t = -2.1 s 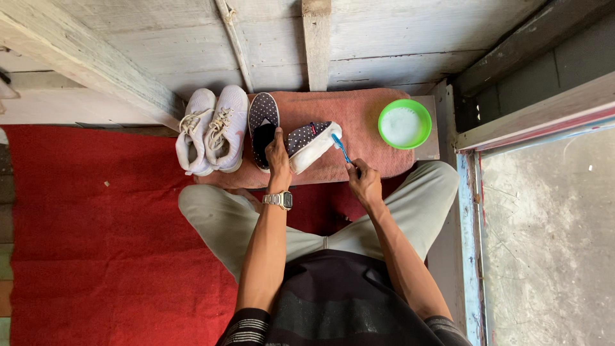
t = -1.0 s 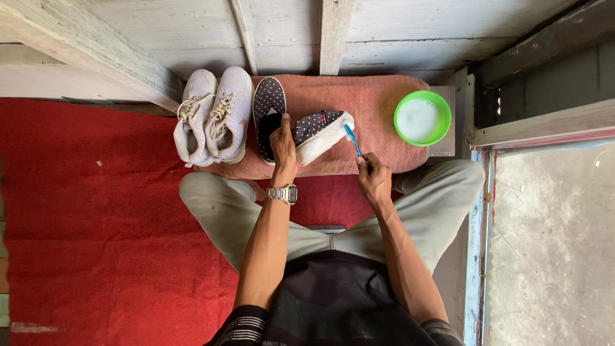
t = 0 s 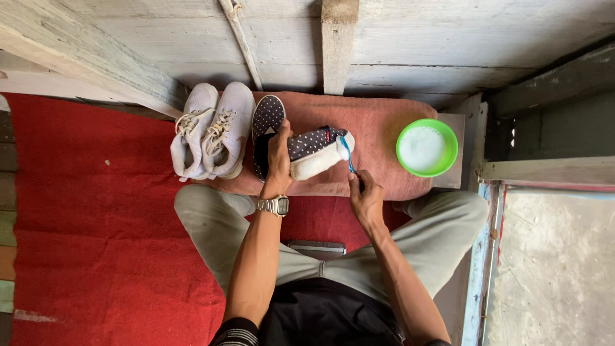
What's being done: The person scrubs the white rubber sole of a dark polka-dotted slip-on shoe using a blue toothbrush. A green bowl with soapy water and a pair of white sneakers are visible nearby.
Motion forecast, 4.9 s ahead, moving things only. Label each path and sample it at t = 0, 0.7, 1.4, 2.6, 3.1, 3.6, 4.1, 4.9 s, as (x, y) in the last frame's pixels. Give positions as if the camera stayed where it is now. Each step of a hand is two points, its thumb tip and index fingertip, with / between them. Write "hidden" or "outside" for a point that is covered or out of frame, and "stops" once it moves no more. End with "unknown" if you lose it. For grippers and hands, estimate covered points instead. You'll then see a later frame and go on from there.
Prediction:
dark polka-dotted slip-on shoe: (318, 151) (307, 153) (308, 154) (307, 155) (305, 155) stops
blue toothbrush: (349, 157) (344, 156) (329, 166) (342, 157) (350, 152) (341, 156) (348, 150) (349, 149)
left hand: (283, 117)/(293, 142) (275, 130)/(274, 157) (284, 149)/(275, 155) (288, 178)/(272, 142) (282, 176)/(266, 141) (278, 169)/(266, 141) stops
right hand: (354, 174)/(352, 179) (353, 176)/(346, 175) (337, 181)/(334, 181) (351, 173)/(349, 173) (357, 167)/(356, 169) (349, 170)/(349, 171) (357, 165)/(354, 169) (355, 163)/(354, 169)

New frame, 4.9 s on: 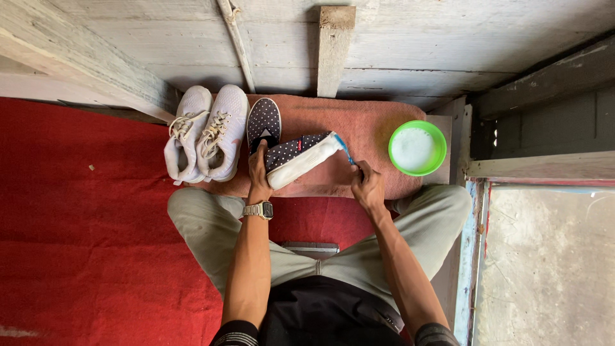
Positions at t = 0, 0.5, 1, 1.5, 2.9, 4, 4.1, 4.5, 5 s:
left hand: (277, 173)/(264, 142) (273, 162)/(268, 141) (274, 164)/(264, 141) (270, 158)/(269, 144) unknown

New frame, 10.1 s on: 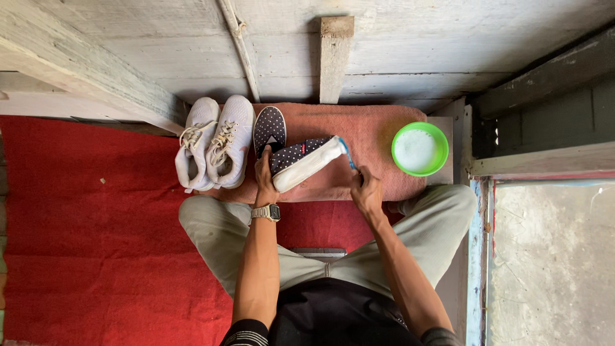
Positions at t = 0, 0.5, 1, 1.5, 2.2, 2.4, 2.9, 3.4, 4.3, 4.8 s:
left hand: (271, 158)/(273, 154) (276, 160)/(273, 150) (278, 162)/(274, 151) (278, 164)/(273, 151) (279, 166)/(270, 150) (282, 169)/(269, 147) stops

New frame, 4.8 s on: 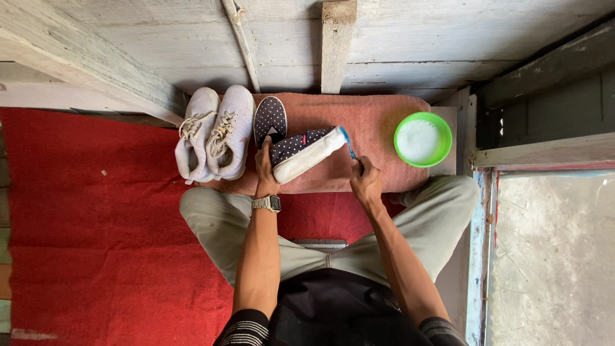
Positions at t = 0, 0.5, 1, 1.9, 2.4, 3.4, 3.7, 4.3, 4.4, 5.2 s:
blue toothbrush: (350, 146) (342, 149) (355, 149) (341, 152) (335, 153) (342, 152) (342, 154) (332, 156) (350, 148) (345, 149)
left hand: (283, 165)/(267, 138) (283, 165)/(266, 137) (283, 168)/(268, 142) (279, 159)/(268, 138) (282, 164)/(267, 138) (280, 158)/(272, 141) (272, 146)/(277, 146) (285, 163)/(268, 137) (284, 163)/(269, 138) (281, 156)/(272, 139)
right hand: (353, 162)/(351, 164) (352, 157)/(352, 162) (357, 164)/(350, 169) (344, 168)/(342, 172) (345, 164)/(345, 171) (352, 164)/(353, 175) (349, 166)/(350, 174) (344, 167)/(346, 176) (351, 164)/(351, 174) (352, 160)/(353, 169)

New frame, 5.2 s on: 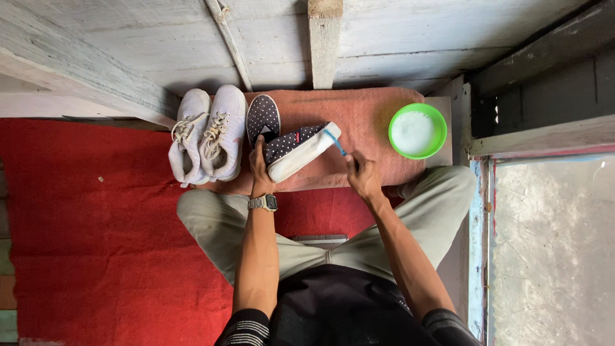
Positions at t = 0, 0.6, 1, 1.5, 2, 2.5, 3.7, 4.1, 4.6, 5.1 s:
blue toothbrush: (339, 145) (346, 141) (341, 147) (354, 136) (342, 138) (342, 139) (342, 139) (347, 136) (336, 149) (335, 149)
left hand: (275, 155)/(266, 138) (280, 160)/(265, 137) (277, 160)/(260, 138) (281, 167)/(261, 138) (280, 162)/(259, 134) (282, 164)/(260, 136) (276, 153)/(262, 135) (275, 153)/(266, 138) (261, 143)/(270, 144) (270, 148)/(266, 138)

